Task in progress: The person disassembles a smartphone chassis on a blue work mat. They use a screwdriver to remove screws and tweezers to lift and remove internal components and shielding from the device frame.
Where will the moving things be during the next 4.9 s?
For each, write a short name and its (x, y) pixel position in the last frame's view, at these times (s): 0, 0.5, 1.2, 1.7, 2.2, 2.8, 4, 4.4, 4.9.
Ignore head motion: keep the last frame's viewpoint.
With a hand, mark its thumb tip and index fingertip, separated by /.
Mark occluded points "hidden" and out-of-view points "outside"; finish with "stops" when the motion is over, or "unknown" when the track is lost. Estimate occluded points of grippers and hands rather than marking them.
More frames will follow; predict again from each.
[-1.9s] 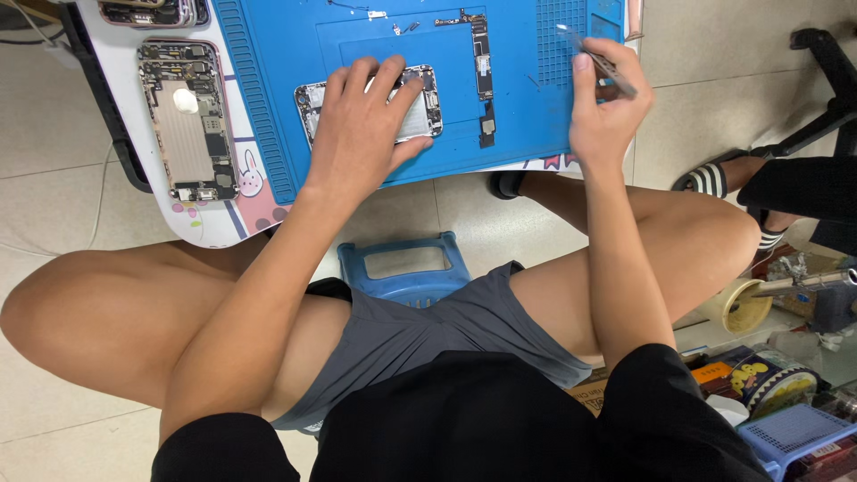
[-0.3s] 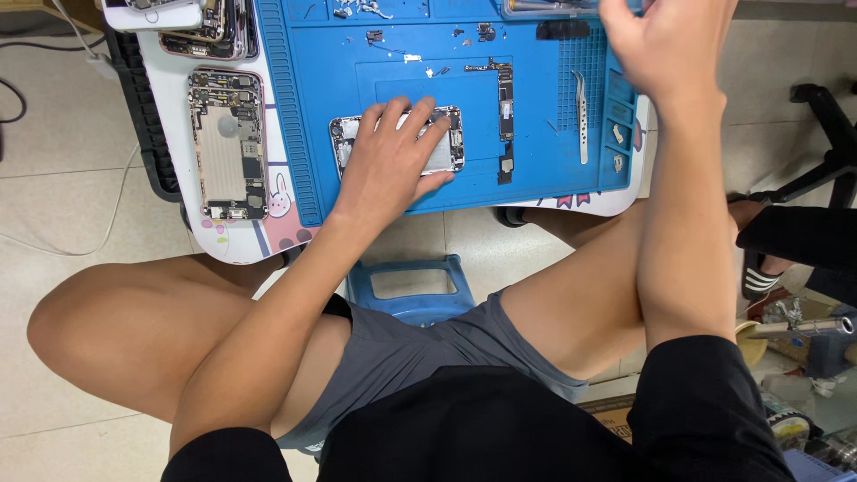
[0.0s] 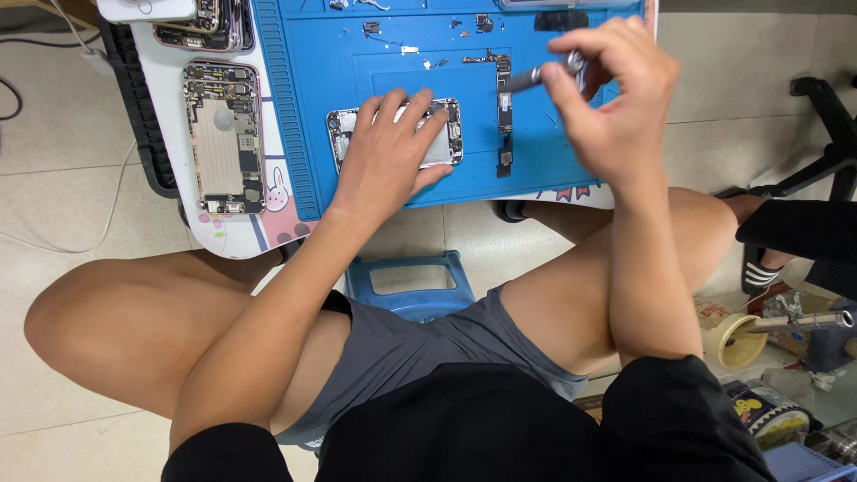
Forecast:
silver precision screwdriver: (538, 76) (496, 104) (487, 94) (483, 93) (480, 90) (481, 88) (500, 82) stops
left hand: (447, 169)/(441, 112) (448, 169)/(442, 111) (449, 167)/(447, 107) (449, 165)/(448, 106) (447, 166)/(447, 108) (447, 165)/(446, 108) (448, 169)/(446, 109) (454, 124)/(446, 105) (454, 116)/(451, 116)
right hand: (546, 61)/(550, 52) (477, 109)/(501, 94) (473, 88)/(498, 84) (462, 80)/(486, 87) (469, 83)/(483, 76) (476, 75)/(475, 68) (488, 78)/(499, 64) (495, 82)/(510, 67) (495, 82)/(508, 66)

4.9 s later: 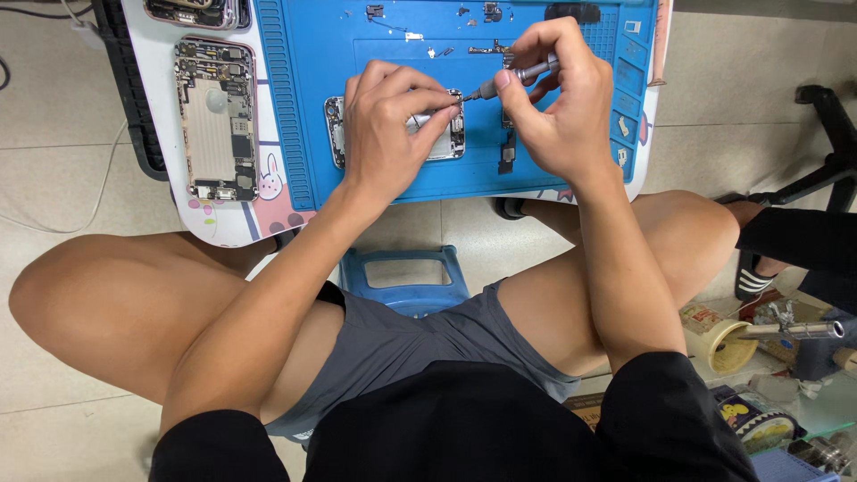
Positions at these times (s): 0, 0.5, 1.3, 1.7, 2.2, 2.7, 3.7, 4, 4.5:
curved metal tweezers: (586, 69) (586, 69) (655, 126) (661, 137) (651, 161) (713, 185) (690, 235) (681, 235) (664, 236)
silver precision screwdriver: (513, 78) outside hidden hidden hidden hidden hidden hidden hidden
left hand: (458, 106)/(455, 106) (465, 107)/(468, 106) (518, 156)/(517, 154) (514, 167)/(513, 165) (520, 174)/(522, 172) (521, 177)/(521, 179) (546, 176)/(547, 177) stops
right hand: (503, 72)/(518, 55) outside (625, 129)/(641, 124) (638, 145)/(643, 146) (636, 150)/(624, 137) (617, 162)/(609, 156) (582, 197)/(595, 197) (581, 196)/(589, 200) (573, 197)/(581, 201)

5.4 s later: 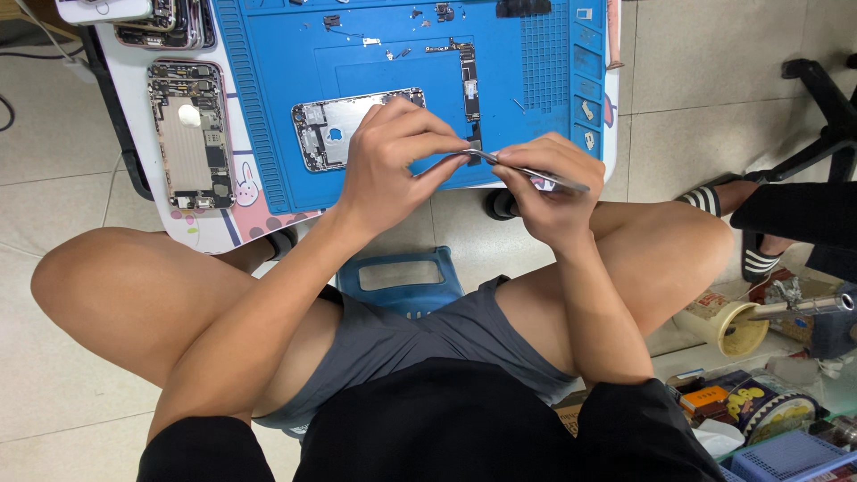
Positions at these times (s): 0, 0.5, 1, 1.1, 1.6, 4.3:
curved metal tweezers: (530, 171) (555, 156) (561, 154) (562, 154) (561, 155) (500, 52)
left hand: (470, 152)/(469, 145) (419, 133)/(421, 97) (413, 130)/(409, 100) (413, 129)/(407, 100) (412, 128)/(404, 100) (394, 121)/(405, 104)
right hand: (495, 161)/(502, 159) (526, 150)/(527, 148) (533, 149)/(534, 146) stops

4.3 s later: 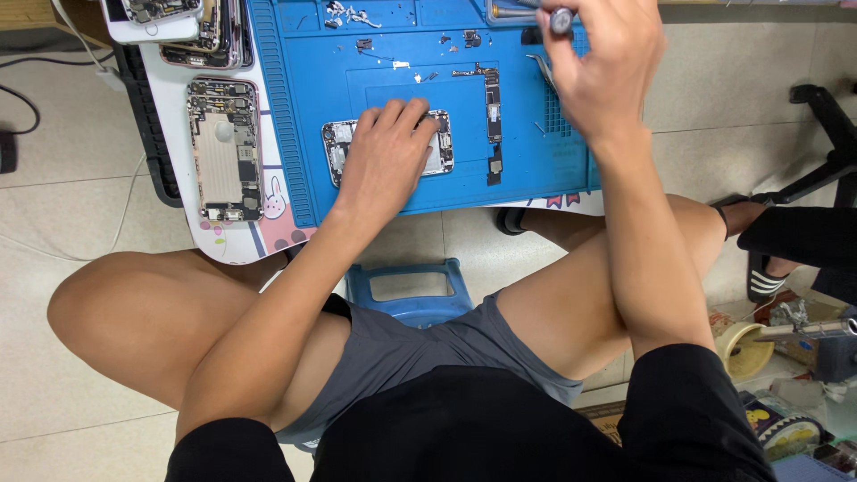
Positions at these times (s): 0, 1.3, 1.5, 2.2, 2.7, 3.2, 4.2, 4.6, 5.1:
silver precision screwdriver: hidden (484, 116) (484, 117) (482, 120) (480, 121) (465, 126) (464, 124) (471, 109) (470, 115)
left hand: (420, 141)/(432, 124) (437, 177)/(439, 128) (437, 176)/(439, 128) (437, 175)/(438, 128) (437, 175)/(438, 128) (438, 176)/(437, 128) (437, 175)/(440, 130) (446, 166)/(446, 124) (447, 173)/(448, 142)

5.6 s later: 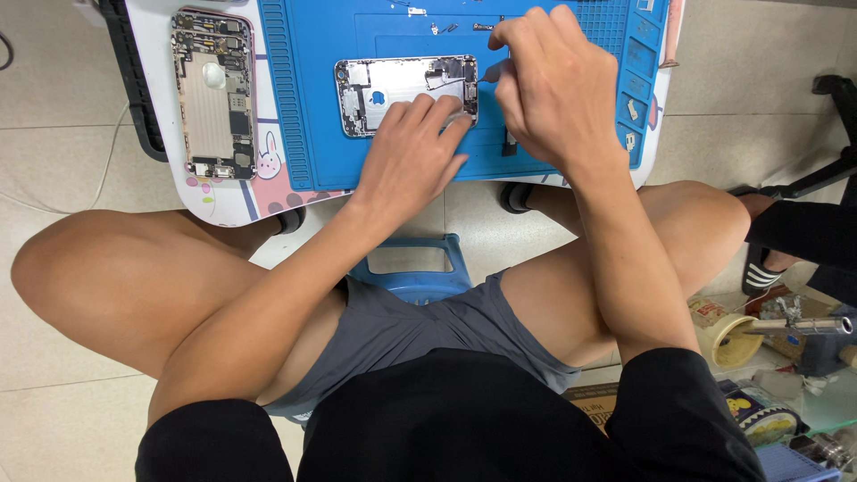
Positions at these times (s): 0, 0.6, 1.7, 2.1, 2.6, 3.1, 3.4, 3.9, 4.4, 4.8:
silver precision screwdriver: (495, 74) (507, 68) (510, 112) (503, 121) (503, 121) (511, 117) (535, 93) (534, 80) (515, 90) (514, 89)
left hand: (462, 157)/(466, 116) (461, 147)/(454, 101) (447, 129)/(447, 101) (450, 142)/(453, 107) (460, 147)/(460, 114) (467, 155)/(464, 116) (470, 155)/(464, 117) (461, 129)/(464, 112) (465, 126)/(464, 104) (464, 127)/(462, 104)
right hand: (512, 63)/(504, 45) (501, 72)/(502, 48) (493, 123)/(506, 99) (489, 135)/(496, 108) (490, 137)/(495, 110) (494, 130)/(501, 105) (517, 101)/(535, 79) (516, 84)/(537, 65) (504, 90)/(515, 73) (502, 91)/(513, 73)

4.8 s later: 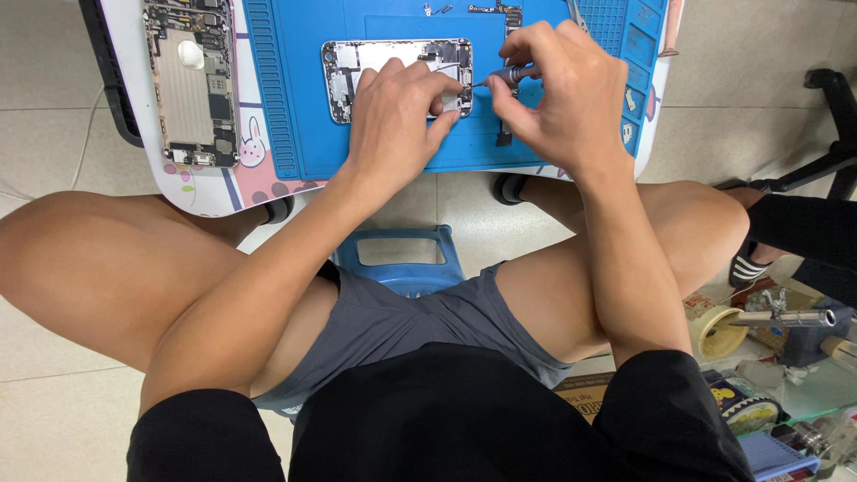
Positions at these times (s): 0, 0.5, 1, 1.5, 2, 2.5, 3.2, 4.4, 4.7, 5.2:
silver precision screwdriver: (510, 76) (500, 80) (498, 81) (502, 80) (503, 80) (510, 77) (537, 72) (514, 80) stops
left hand: (458, 116)/(457, 92) (458, 114)/(456, 92) (457, 114)/(456, 91) (457, 115)/(456, 91) (458, 114)/(457, 91) (457, 115)/(456, 91) (452, 64)/(450, 89) (463, 71)/(463, 66) stops
right hand: (498, 78)/(510, 60) (479, 62)/(501, 65) (497, 74)/(496, 62) (496, 80)/(505, 70) (488, 87)/(507, 69) (501, 80)/(512, 69) (522, 74)/(542, 62) (498, 81)/(514, 68) stops

